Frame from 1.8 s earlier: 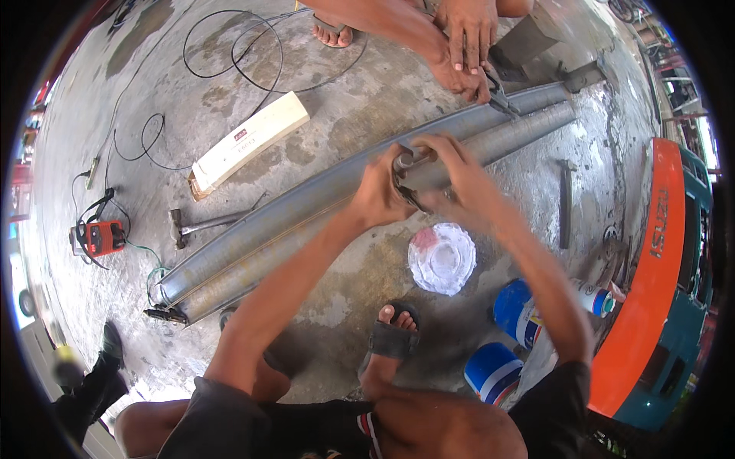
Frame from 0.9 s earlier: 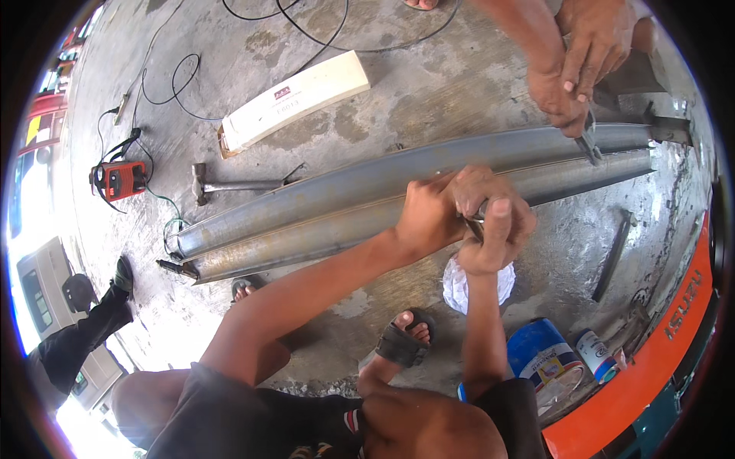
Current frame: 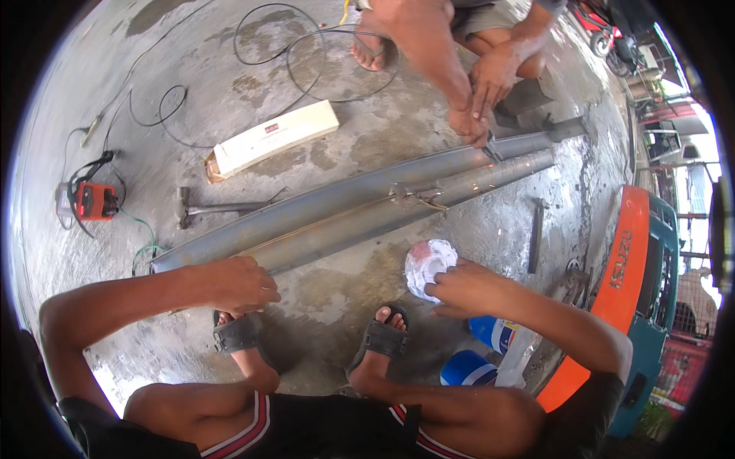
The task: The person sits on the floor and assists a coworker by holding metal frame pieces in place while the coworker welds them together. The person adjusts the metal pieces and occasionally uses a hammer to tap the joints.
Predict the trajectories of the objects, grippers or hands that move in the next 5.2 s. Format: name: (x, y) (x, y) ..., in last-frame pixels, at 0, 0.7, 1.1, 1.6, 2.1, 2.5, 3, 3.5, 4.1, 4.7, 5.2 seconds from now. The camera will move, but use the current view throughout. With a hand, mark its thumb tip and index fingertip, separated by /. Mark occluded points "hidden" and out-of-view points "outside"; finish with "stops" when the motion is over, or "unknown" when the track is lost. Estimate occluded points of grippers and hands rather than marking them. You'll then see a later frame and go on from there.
right hand: (438, 313)/(441, 294) (393, 311)/(391, 294) (383, 298)/(380, 290) stops

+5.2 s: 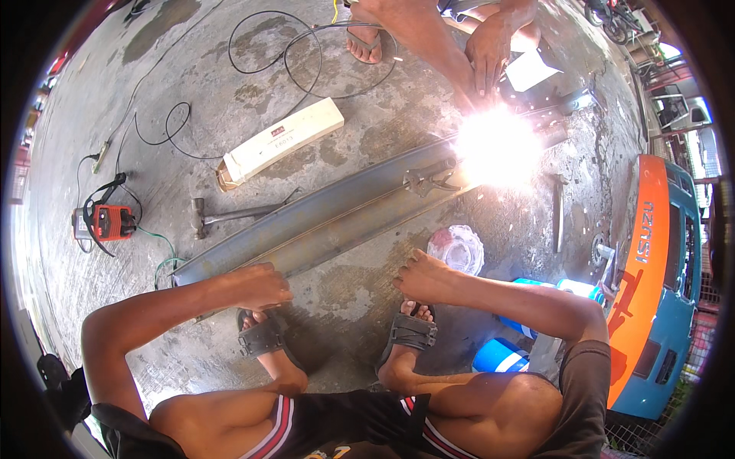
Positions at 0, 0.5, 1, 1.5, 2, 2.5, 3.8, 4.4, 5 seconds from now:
welding electrode rod: hidden hidden hidden (235, 181) (194, 188) (155, 128) (431, 253) (428, 258) (419, 261)
left hand: (275, 304)/(280, 297) (276, 304)/(280, 297) (284, 300)/(287, 292) (227, 188)/(227, 184) (172, 203)/(172, 204) (103, 140)/(112, 135) (295, 313)/(297, 304) (255, 247)/(257, 232) (251, 249)/(250, 233)
right hand: (411, 291)/(405, 283) (410, 291)/(407, 284) (430, 229)/(414, 210) (460, 172)/(446, 144) (443, 196)/(432, 168) (402, 222)/(383, 190) (421, 267)/(416, 263) (423, 265)/(420, 265) (416, 261)/(417, 266)

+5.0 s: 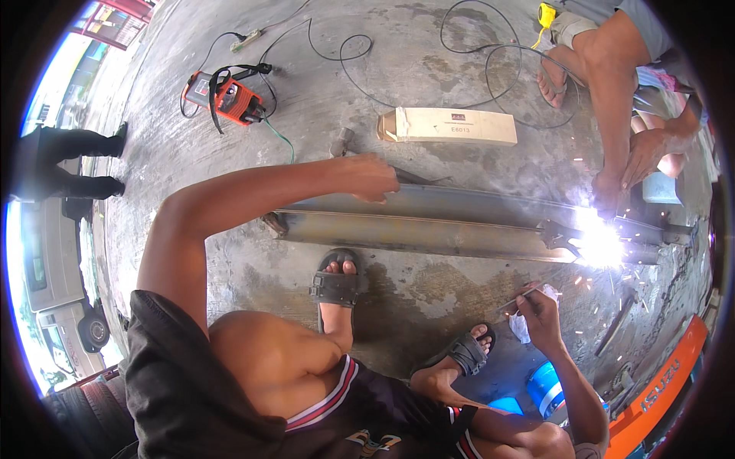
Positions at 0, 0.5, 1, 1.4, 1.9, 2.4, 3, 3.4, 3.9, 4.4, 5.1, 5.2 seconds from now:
welding electrode rod: (519, 298) (515, 287) (539, 264) (544, 263) (547, 266) (553, 260) (555, 257) (555, 257) (523, 289) (551, 261) (547, 268) (547, 268)
right hand: (518, 298)/(514, 302) (509, 299)/(507, 304) (508, 296)/(504, 304) (513, 293)/(508, 301) (519, 290)/(512, 297) stops

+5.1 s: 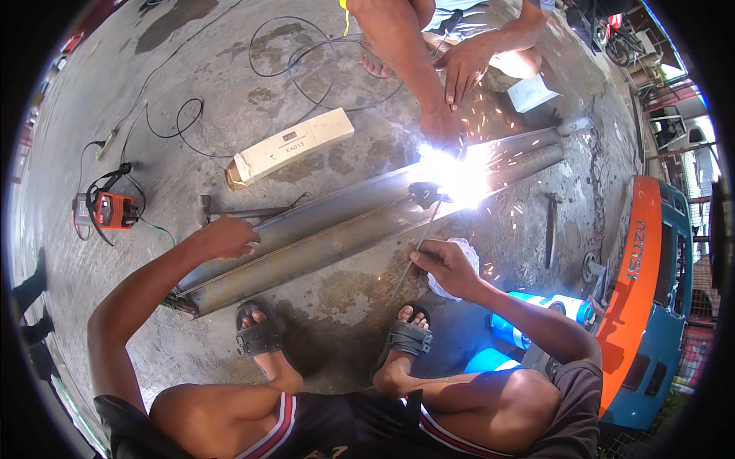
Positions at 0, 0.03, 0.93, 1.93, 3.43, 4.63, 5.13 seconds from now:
welding electrode rod: (428, 224) (428, 224) (422, 221) (427, 216) (438, 199) (402, 49) (402, 49)
left hand: (252, 255)/(254, 242) (252, 255)/(254, 242) (250, 251)/(254, 238) (250, 251)/(254, 239) (251, 251)/(255, 240) (282, 250)/(286, 240) (273, 243)/(280, 231)
right hand: (413, 257)/(410, 263) (413, 256)/(409, 263) (410, 256)/(406, 261) (408, 257)/(406, 265) (416, 240)/(414, 248) (525, 148)/(506, 156) (434, 177)/(435, 166)

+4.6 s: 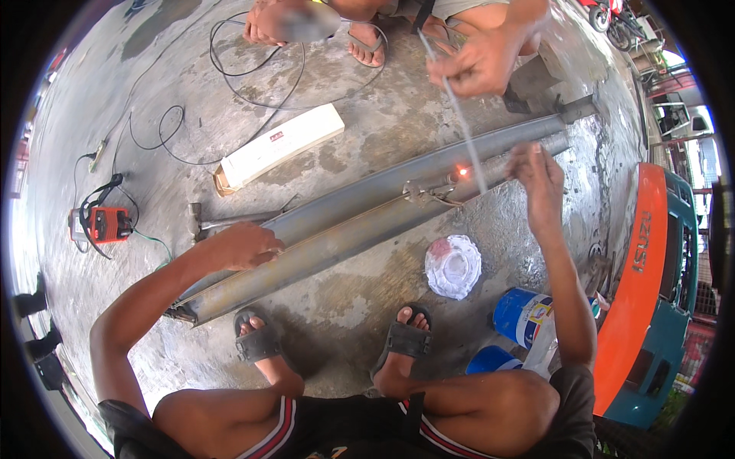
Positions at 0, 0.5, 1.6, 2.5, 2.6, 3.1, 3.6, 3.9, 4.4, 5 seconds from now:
left hand: (274, 260)/(278, 249) (262, 258)/(269, 244) (227, 311)/(230, 290) (303, 341)/(317, 327) (300, 340)/(314, 326) (254, 364)/(262, 346) (258, 366)/(269, 351) (253, 367)/(266, 351) stops
right hand: (528, 147)/(507, 156) (428, 181)/(429, 168) (438, 175)/(449, 155) (371, 453)/(401, 434) (309, 391)/(325, 362) (268, 292)/(272, 284) (268, 311)/(268, 305) (261, 326)/(260, 315) stops

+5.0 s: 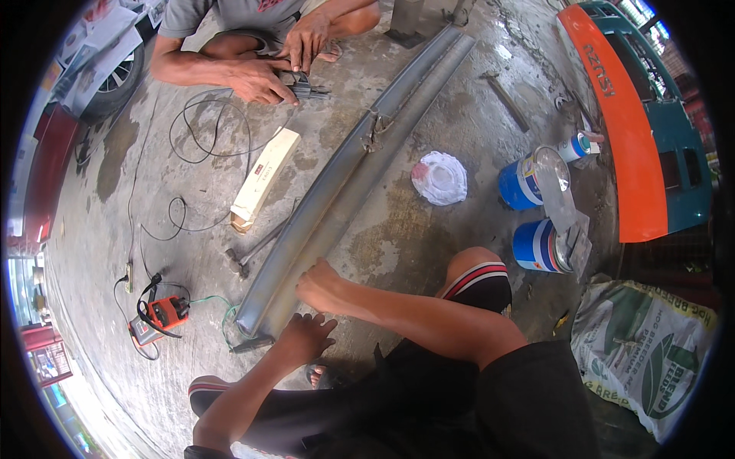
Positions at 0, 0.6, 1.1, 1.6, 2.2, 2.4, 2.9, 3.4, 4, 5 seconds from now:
left hand: (330, 343)/(331, 325) (330, 346)/(330, 327) (329, 346)/(330, 328) (330, 346)/(330, 328) (331, 345)/(331, 328) (331, 345)/(331, 328) (331, 345)/(331, 328) (339, 344)/(339, 327) stops
right hand: (318, 300)/(316, 295) (319, 298)/(316, 295) (320, 298)/(317, 294) (321, 298)/(318, 296) (322, 298)/(319, 295) (322, 298)/(320, 295) (322, 299)/(319, 299) (328, 297)/(324, 290) (335, 299)/(330, 292) (333, 300)/(330, 295)

